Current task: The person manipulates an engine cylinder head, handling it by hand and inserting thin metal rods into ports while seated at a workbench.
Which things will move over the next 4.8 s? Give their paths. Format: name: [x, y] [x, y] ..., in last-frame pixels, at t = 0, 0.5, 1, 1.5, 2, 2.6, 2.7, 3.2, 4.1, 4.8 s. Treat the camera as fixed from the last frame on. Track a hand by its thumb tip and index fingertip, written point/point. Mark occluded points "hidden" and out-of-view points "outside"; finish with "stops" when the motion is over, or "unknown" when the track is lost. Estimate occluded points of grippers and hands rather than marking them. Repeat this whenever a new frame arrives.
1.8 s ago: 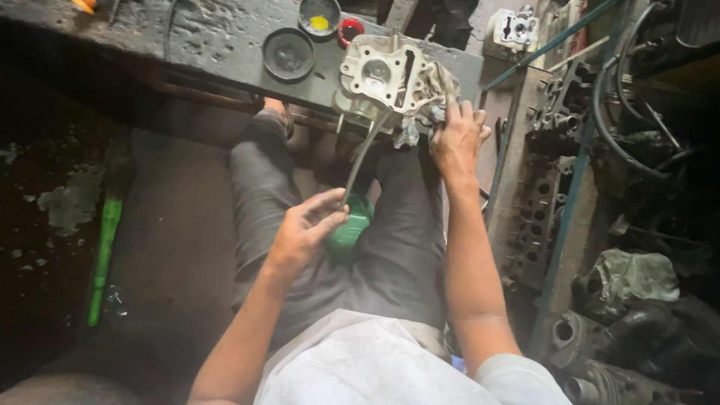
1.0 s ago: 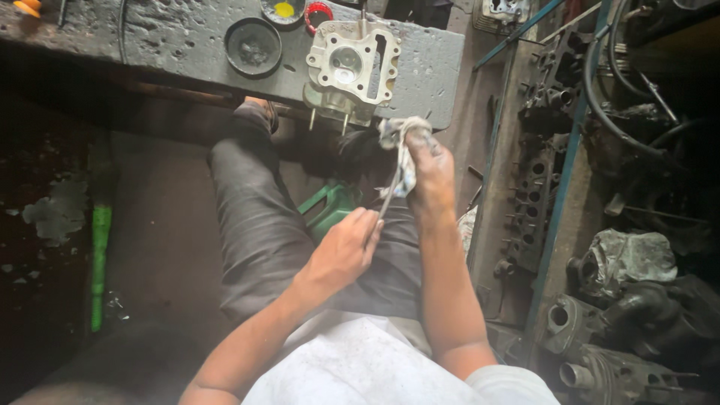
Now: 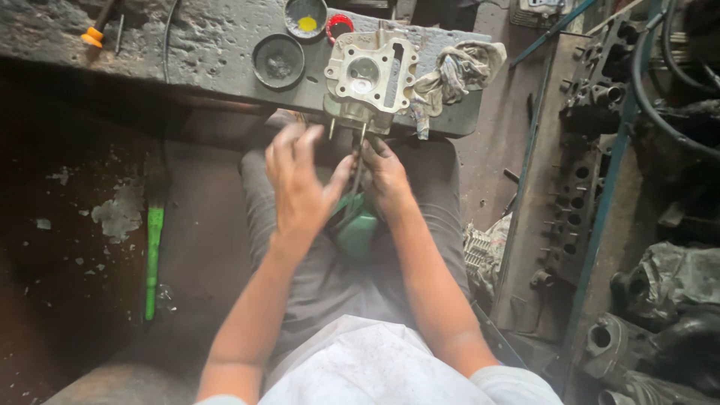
thin grey flexible rod: [356, 182] [345, 185] [336, 187] hidden hidden [340, 170] [348, 171] [357, 171] [358, 176] [347, 175]
left hand: [349, 163]/[318, 129] [373, 143]/[362, 86] [366, 155]/[368, 90] [363, 155]/[365, 92] [336, 149]/[348, 144] [336, 149]/[340, 159] [337, 158]/[345, 161] [344, 173]/[349, 161] [341, 174]/[353, 169] [341, 160]/[352, 166]
right hand: [367, 144]/[361, 141] [356, 144]/[353, 138] [359, 134]/[354, 128] [360, 143]/[352, 125] [373, 131]/[370, 130] [322, 168]/[331, 163] [347, 143]/[354, 141] [361, 128]/[367, 128] [362, 136]/[366, 136] [339, 158]/[343, 157]

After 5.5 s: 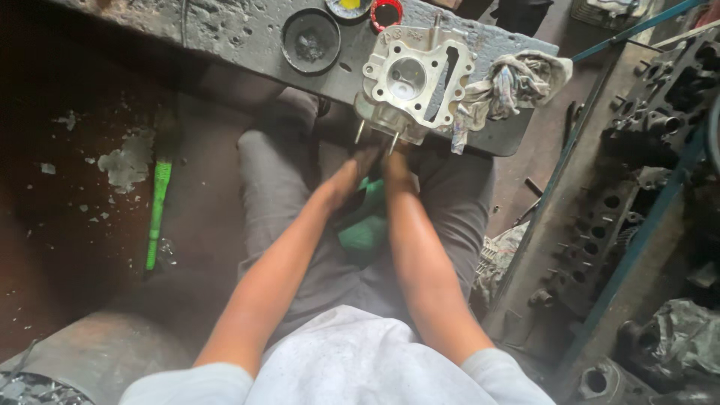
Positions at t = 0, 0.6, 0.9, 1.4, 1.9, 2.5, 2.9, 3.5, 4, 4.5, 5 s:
left hand: [359, 152]/[373, 150] [339, 165]/[340, 161] [323, 58]/[303, 25] [356, 26]/[350, 10] [358, 23]/[354, 11] [363, 144]/[386, 84] [369, 149]/[390, 89] [375, 154]/[388, 79] [367, 154]/[389, 93] [366, 148]/[396, 91] [402, 175]/[418, 101]
right hand: [378, 118]/[379, 121] [396, 131]/[398, 127] [398, 159]/[393, 155] [402, 157]/[404, 148] [394, 157]/[394, 148] [376, 158]/[378, 152] [373, 150]/[382, 149] [370, 157]/[376, 146] [369, 148]/[378, 150] [369, 147]/[374, 148] [373, 155]/[377, 146]

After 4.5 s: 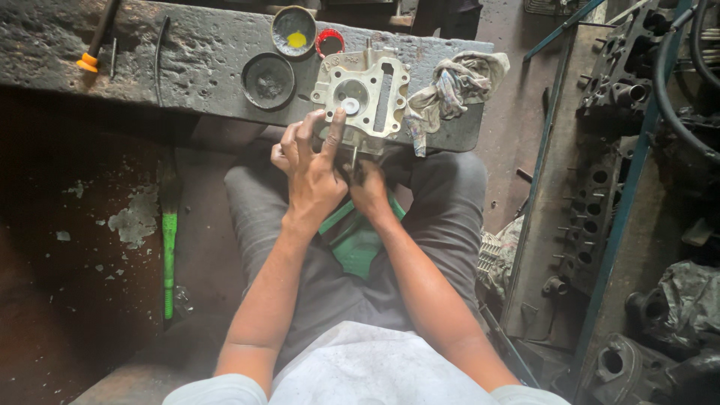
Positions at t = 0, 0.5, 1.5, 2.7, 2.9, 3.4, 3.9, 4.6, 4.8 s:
crumpled grey-white rag: [452, 91] [452, 91] [467, 79] [450, 93] stops
left hand: [330, 167]/[343, 112] [350, 186]/[355, 118] [453, 104]/[442, 73] [352, 166]/[348, 166] [354, 166]/[344, 162] [349, 169]/[343, 160] [348, 155]/[357, 156] [340, 177]/[353, 175] [344, 181]/[355, 179]
right hand: [346, 167]/[351, 167] [350, 174]/[353, 165] [355, 185]/[355, 175] [349, 176]/[355, 170] [345, 185]/[350, 172] [364, 178]/[366, 165] [348, 178]/[353, 170] [349, 169]/[353, 162] [355, 166]/[360, 160]

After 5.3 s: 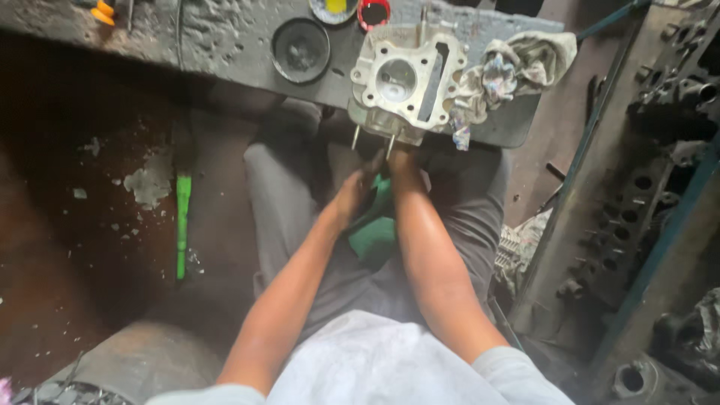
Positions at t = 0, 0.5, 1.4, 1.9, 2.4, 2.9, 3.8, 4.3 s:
thin grey flexible rod: [381, 164] [377, 158] [371, 159] [371, 153] [369, 154] [368, 171] [366, 167] [372, 159]
left hand: [367, 170]/[380, 157] [391, 197]/[391, 170] [368, 148]/[379, 144] [362, 137]/[378, 143] [364, 141]/[370, 147] [368, 157]/[375, 149] [361, 152]/[369, 150] [366, 157]/[373, 152]
right hand: [391, 120]/[394, 114] [385, 129]/[388, 123] [382, 135]/[385, 131] [357, 162]/[361, 157] [356, 163]/[359, 161] [373, 146]/[376, 142] [370, 144]/[377, 138] [387, 120]/[396, 119]

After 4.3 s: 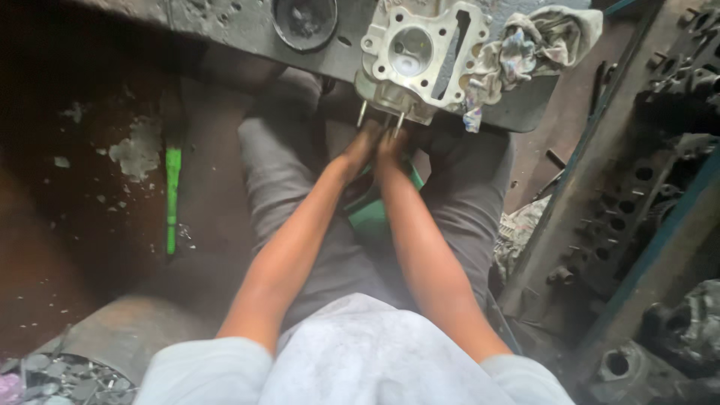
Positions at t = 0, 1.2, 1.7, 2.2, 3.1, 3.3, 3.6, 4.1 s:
thin grey flexible rod: [380, 141] [403, 145] hidden hidden hidden hidden hidden hidden
left hand: [374, 138]/[380, 133] [354, 0]/outside outside outside [339, 11]/outside [363, 115]/[381, 44] [379, 138]/[400, 62] [381, 135]/[409, 62]
right hand: [398, 100]/[407, 99] [417, 142]/[415, 131] [417, 133]/[416, 129] [410, 127]/[427, 115] [396, 139]/[386, 121] [381, 133]/[390, 131] [380, 126]/[393, 120] [383, 123]/[388, 122]

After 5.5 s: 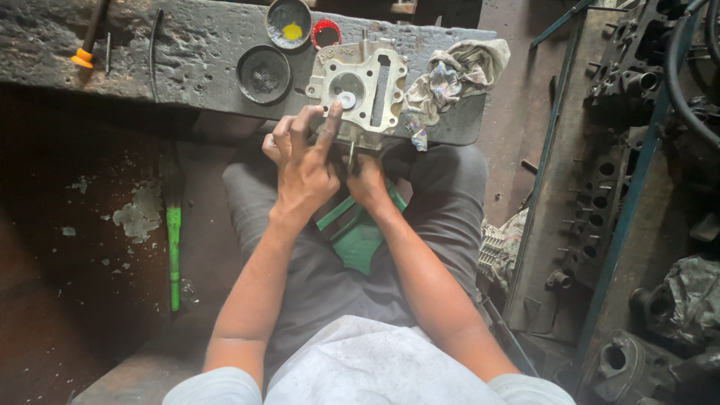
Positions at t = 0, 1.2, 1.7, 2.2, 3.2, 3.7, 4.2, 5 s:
left hand: [328, 156]/[341, 107] [473, 162]/[461, 135] [349, 159]/[347, 155] [357, 164]/[338, 148] [349, 157]/[359, 159] [348, 154]/[354, 162] [319, 160]/[330, 150] [346, 169]/[359, 164]
right hand: [347, 162]/[347, 160] [349, 179]/[352, 171] [349, 162]/[354, 162] [372, 153]/[374, 143] [364, 152]/[360, 148] [346, 174]/[345, 169] [386, 133]/[384, 125] [377, 130]/[377, 126]

